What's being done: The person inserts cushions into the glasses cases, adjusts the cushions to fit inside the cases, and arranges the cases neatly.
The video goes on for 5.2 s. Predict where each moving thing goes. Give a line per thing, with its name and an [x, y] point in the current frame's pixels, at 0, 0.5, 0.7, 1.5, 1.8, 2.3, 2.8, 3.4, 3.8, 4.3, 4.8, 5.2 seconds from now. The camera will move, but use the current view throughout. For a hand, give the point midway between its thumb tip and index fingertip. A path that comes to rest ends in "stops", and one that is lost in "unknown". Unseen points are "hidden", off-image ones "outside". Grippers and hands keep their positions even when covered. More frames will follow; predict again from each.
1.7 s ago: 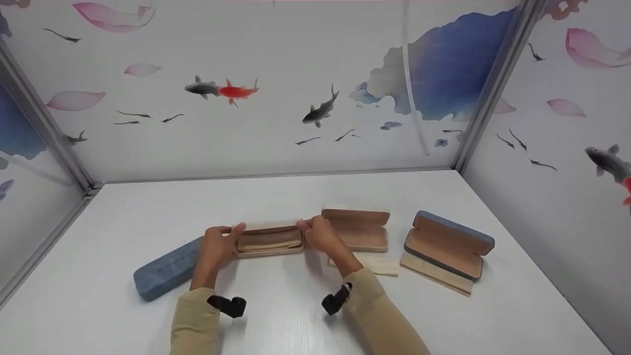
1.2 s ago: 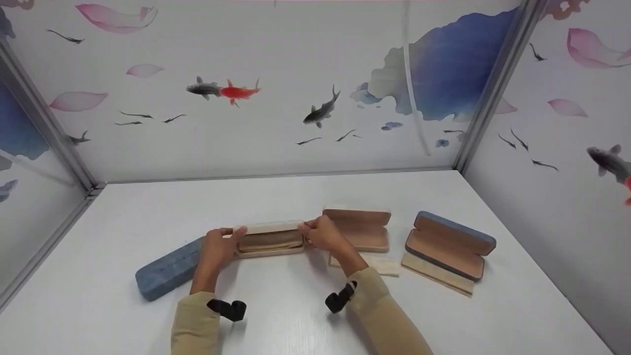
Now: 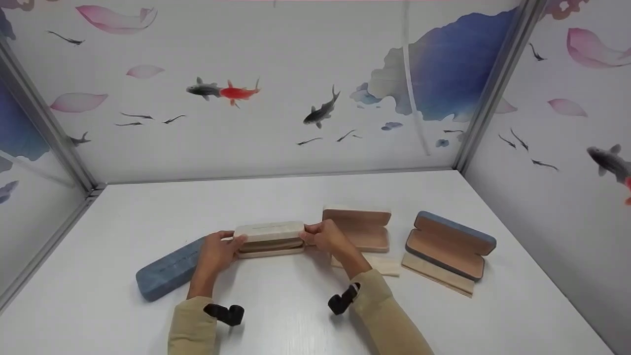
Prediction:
left hand: [246, 235] [246, 238] [246, 239] [247, 243] [247, 244] [247, 244] [246, 244] [246, 240] [240, 221] [253, 207] [280, 198] [310, 209]
right hand: [305, 232] [306, 233] [306, 234] [306, 236] [306, 237] [308, 235] [308, 235] [308, 234] [307, 226] [316, 214] [346, 212] [374, 222]

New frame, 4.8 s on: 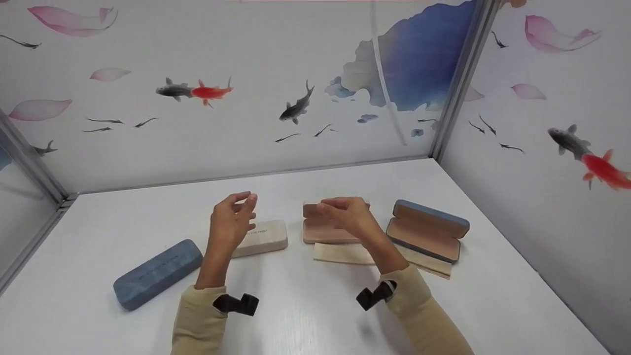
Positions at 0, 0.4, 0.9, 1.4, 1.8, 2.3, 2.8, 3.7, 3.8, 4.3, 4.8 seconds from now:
cream cloth cushion: [344, 254] [344, 254] [344, 254] [344, 254] [344, 254] [352, 246] [352, 247] [353, 247] [353, 245] [350, 239] [346, 231]
left hand: [258, 196] [289, 205] [311, 214] [317, 226] [322, 241] [322, 248] [323, 253] [321, 253] [321, 253] [318, 246] [317, 240]
right hand: [324, 205] [353, 213] [364, 229] [374, 238] [376, 243] [376, 249] [376, 252] [375, 253] [375, 252] [372, 248] [371, 236]

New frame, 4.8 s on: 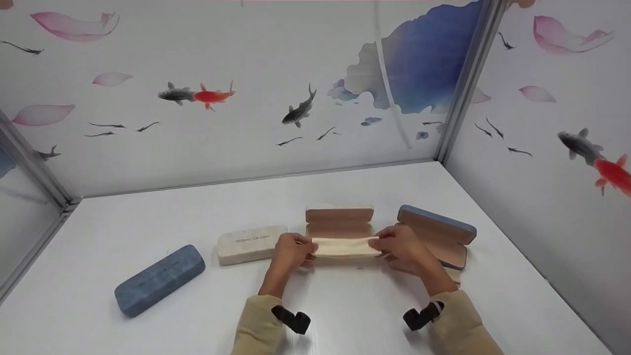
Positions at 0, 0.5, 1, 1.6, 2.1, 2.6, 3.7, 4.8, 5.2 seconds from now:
cream cloth cushion: [344, 247] [344, 242] [342, 237] [341, 234] [340, 228] [337, 231] stops
left hand: [320, 246] [318, 241] [317, 235] [315, 233] [314, 226] stops
right hand: [375, 242] [376, 236] [375, 230] [375, 226] [372, 222] [369, 223] stops

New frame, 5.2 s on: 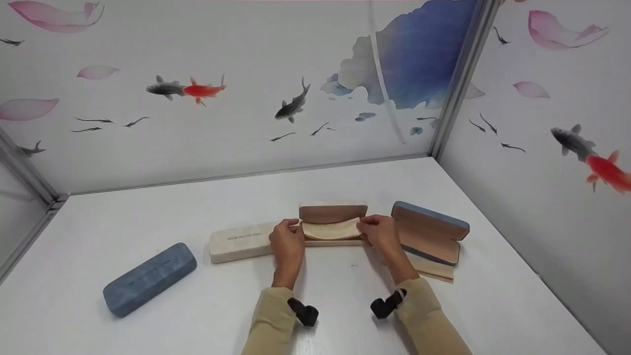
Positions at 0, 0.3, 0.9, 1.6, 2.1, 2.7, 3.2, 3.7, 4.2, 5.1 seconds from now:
left hand: [305, 225] [304, 223] [313, 215] [307, 203] [314, 210] [310, 208] [307, 208] [310, 213] [312, 219] [313, 230]
right hand: [362, 224] [363, 224] [371, 214] [375, 201] [365, 202] [364, 205] [362, 212] [360, 216] [362, 218] [361, 225]

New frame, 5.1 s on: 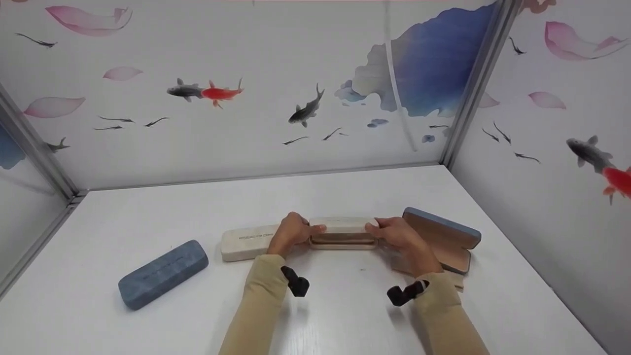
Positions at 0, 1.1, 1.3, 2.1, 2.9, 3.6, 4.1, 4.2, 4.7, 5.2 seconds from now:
left hand: [323, 232] [321, 229] [321, 229] [322, 232] [327, 237] [325, 238] [319, 224] [319, 222] [340, 218] [372, 234]
right hand: [371, 230] [373, 227] [372, 228] [368, 234] [372, 232] [376, 230] [377, 220] [377, 217] [400, 219] [436, 238]

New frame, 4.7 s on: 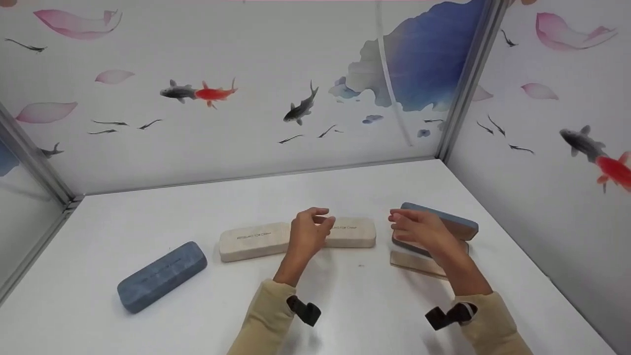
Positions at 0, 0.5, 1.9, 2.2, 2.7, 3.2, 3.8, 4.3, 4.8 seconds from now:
tan cloth cushion: [419, 264] [419, 264] [432, 265] [433, 266] [432, 272] [431, 266] [429, 248] [437, 235] [437, 234]
left hand: [337, 215] [369, 230] [400, 253] [401, 257] [403, 266] [403, 257] [399, 238] [409, 221] [409, 219]
right hand: [396, 214] [433, 232] [464, 269] [465, 270] [464, 274] [459, 272] [459, 251] [465, 239] [467, 243]

